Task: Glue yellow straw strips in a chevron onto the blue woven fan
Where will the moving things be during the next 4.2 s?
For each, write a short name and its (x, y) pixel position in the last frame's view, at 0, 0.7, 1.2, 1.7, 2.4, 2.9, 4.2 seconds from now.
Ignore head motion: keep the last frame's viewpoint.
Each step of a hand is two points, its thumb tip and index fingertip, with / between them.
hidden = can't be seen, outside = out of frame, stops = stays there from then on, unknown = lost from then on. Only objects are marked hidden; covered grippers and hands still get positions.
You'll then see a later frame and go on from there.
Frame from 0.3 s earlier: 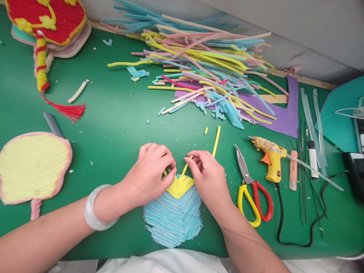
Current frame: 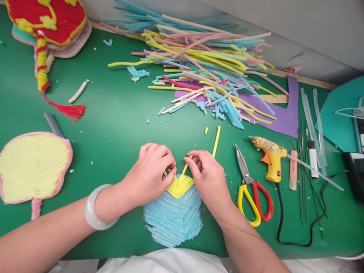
right hand: (186, 158)/(187, 157) (185, 159)/(186, 155) (184, 178)/(179, 179) (176, 193)/(177, 185) (177, 199)/(178, 190) (176, 199)/(178, 188) (183, 186)/(182, 174)

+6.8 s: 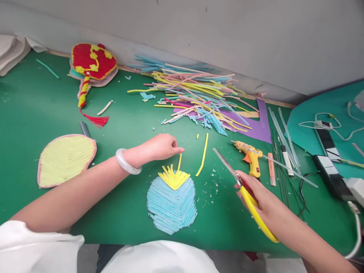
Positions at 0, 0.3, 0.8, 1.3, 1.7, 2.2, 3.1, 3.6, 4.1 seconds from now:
scissors with red and yellow handles: hidden (228, 193) (218, 188) (216, 185) (215, 185) (214, 184) (213, 185) (212, 185) (212, 188)

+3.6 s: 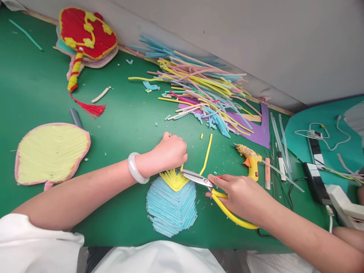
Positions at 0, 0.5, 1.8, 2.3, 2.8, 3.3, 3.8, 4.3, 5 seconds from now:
short yellow straw strip: (182, 167) (182, 166) (181, 180) (183, 177) (193, 187) (192, 190) (188, 186) (183, 174) (188, 175)
scissors with red and yellow handles: (213, 187) (213, 190) (236, 178) stops
left hand: (183, 154)/(178, 159) (182, 154)/(178, 159) (181, 167)/(174, 170) (183, 174)/(178, 174) (185, 181)/(179, 181) (187, 186)/(179, 185) (183, 181)/(179, 187) (179, 172)/(173, 175) (182, 174)/(177, 175)
right hand: (212, 191)/(208, 179) (216, 193)/(209, 180) (184, 196)/(194, 178) (186, 184)/(186, 179) (190, 189)/(190, 182) (188, 190)/(188, 188) (184, 185)/(183, 189) (188, 176)/(182, 174) (185, 180)/(186, 182)

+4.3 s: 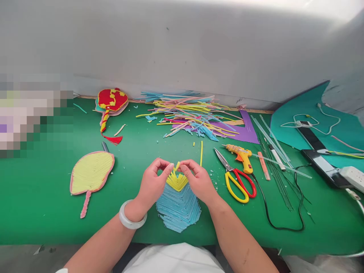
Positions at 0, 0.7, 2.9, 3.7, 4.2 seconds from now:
short yellow straw strip: (177, 167) (180, 167) (176, 160) stops
yellow hot glue gun: (242, 155) (242, 155) hidden (200, 170) (200, 169)
left hand: (173, 165)/(171, 170) (175, 166)/(173, 169) (172, 156)/(172, 162) stops

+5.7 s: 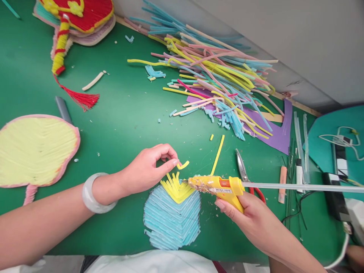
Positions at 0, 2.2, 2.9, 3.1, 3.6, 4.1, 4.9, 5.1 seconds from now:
short yellow straw strip: (183, 166) (184, 167) (192, 179) (191, 180) (189, 179) (188, 177) stops
yellow hot glue gun: (222, 188) (274, 163) stops
left hand: (178, 161)/(176, 165) (181, 161)/(175, 166) (187, 172)/(184, 176) (186, 173)/(183, 178) (184, 171)/(181, 178) (183, 170)/(180, 177) (180, 170)/(178, 179) (179, 168)/(175, 179)
right hand: (216, 198)/(230, 216) (274, 164)/(267, 174) (185, 198)/(194, 183) (186, 198)/(194, 184) (186, 197)/(194, 183) (187, 195)/(193, 183) (188, 194)/(189, 178) (191, 193)/(189, 183)

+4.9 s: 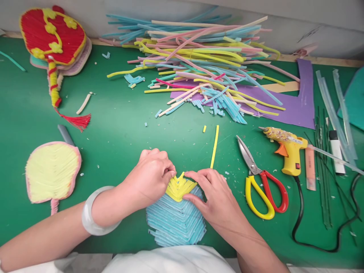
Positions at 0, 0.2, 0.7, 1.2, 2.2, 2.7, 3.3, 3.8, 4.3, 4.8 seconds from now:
left hand: (172, 170)/(172, 179) (171, 169)/(169, 179) (165, 169)/(166, 177) (169, 166)/(171, 174) (172, 172)/(169, 177) (176, 174)/(171, 175) (180, 168)/(177, 176) (180, 168)/(175, 176) (180, 170)/(182, 174) (156, 178)/(168, 163)
right hand: (187, 193)/(184, 177) (189, 192)/(185, 182) (186, 207)/(175, 204) (183, 204)/(171, 198) (182, 203)/(171, 197) (181, 204)/(170, 196) (182, 204)/(170, 197) (182, 203)/(171, 197) (186, 202)/(173, 200) (204, 182)/(193, 173)

